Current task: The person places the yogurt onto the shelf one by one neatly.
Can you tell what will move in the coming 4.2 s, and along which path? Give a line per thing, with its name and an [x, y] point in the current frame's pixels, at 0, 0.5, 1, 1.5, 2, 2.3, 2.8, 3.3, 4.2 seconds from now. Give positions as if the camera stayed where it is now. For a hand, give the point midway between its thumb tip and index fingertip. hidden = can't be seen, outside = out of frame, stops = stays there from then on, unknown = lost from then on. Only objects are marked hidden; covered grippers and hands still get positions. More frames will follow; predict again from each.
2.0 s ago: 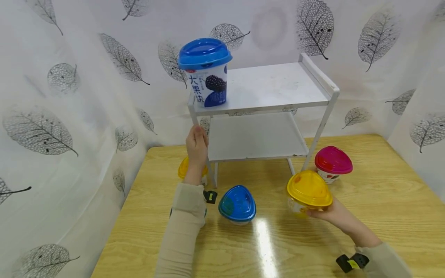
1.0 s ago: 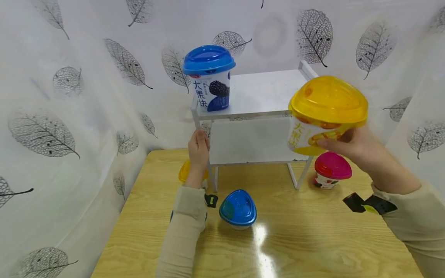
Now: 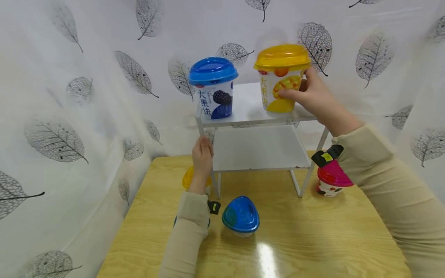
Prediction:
yellow-lidded mango yogurt cup: [281, 78] [278, 82] [283, 82] [284, 82] [277, 82] [269, 83] [265, 83] stops
right hand: [283, 77] [280, 80] [282, 83] [295, 88] [288, 88] [280, 89] [277, 89] [294, 95] [302, 152]

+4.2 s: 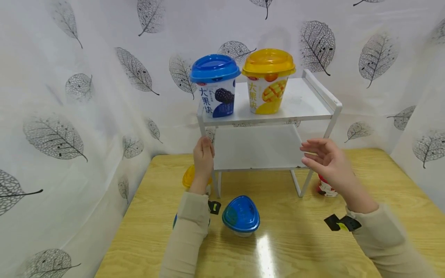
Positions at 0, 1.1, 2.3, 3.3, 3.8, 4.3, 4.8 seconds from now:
pink-lidded strawberry yogurt cup: [326, 186] [326, 186] [332, 176] [335, 176] [334, 178] stops
right hand: [304, 151] [321, 173] [333, 167] [338, 168] [336, 172] [339, 167] [336, 170]

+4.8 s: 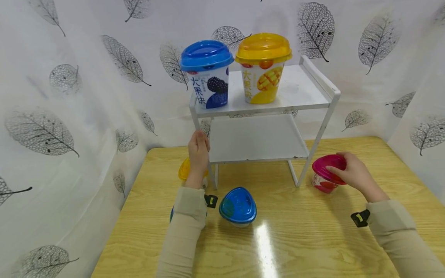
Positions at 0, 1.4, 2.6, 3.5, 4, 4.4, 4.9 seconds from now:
pink-lidded strawberry yogurt cup: [328, 172] [327, 174] [326, 174] [328, 172] [348, 153] [371, 126] [402, 78]
right hand: [333, 160] [340, 172] [325, 176] [326, 174] [344, 153] [363, 126] [390, 78]

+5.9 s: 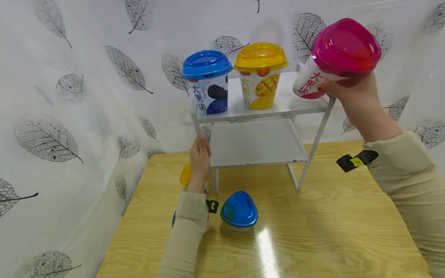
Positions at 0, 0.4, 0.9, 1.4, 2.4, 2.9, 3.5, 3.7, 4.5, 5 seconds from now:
pink-lidded strawberry yogurt cup: [337, 59] [323, 69] [318, 71] [316, 71] stops
left hand: [204, 143] [205, 143] [204, 143] [204, 143] [204, 143] [204, 143] [204, 144] [204, 143] [205, 145] [220, 179]
right hand: [327, 65] [320, 69] [317, 69] [316, 67] [324, 96] [310, 116] [330, 112] stops

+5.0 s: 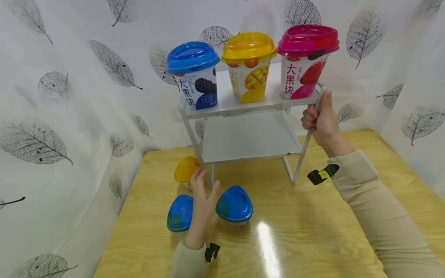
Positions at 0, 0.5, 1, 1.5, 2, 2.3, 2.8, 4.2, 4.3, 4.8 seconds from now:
blue-lidded blackberry yogurt cup: [234, 205] [236, 205] [233, 205] [232, 205] [233, 203] [235, 200] [235, 198] [238, 197] [239, 197] [244, 190]
left hand: [213, 176] [241, 199] [240, 201] [235, 197] [234, 198] [234, 196] [227, 196] [233, 200] [233, 200] [240, 193]

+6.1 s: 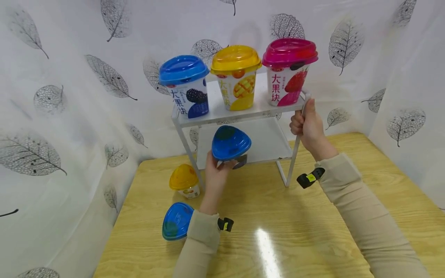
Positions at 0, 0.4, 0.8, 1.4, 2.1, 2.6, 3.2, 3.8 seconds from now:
blue-lidded blackberry yogurt cup: [232, 147] [234, 143] [234, 142] [237, 142] [259, 136] [274, 134] [280, 133] [280, 132]
left hand: [227, 153] [228, 148] [227, 151] [230, 150] [251, 144] [264, 141] [267, 140] [240, 178]
right hand: [308, 108] [307, 108] [304, 108] [300, 114] stops

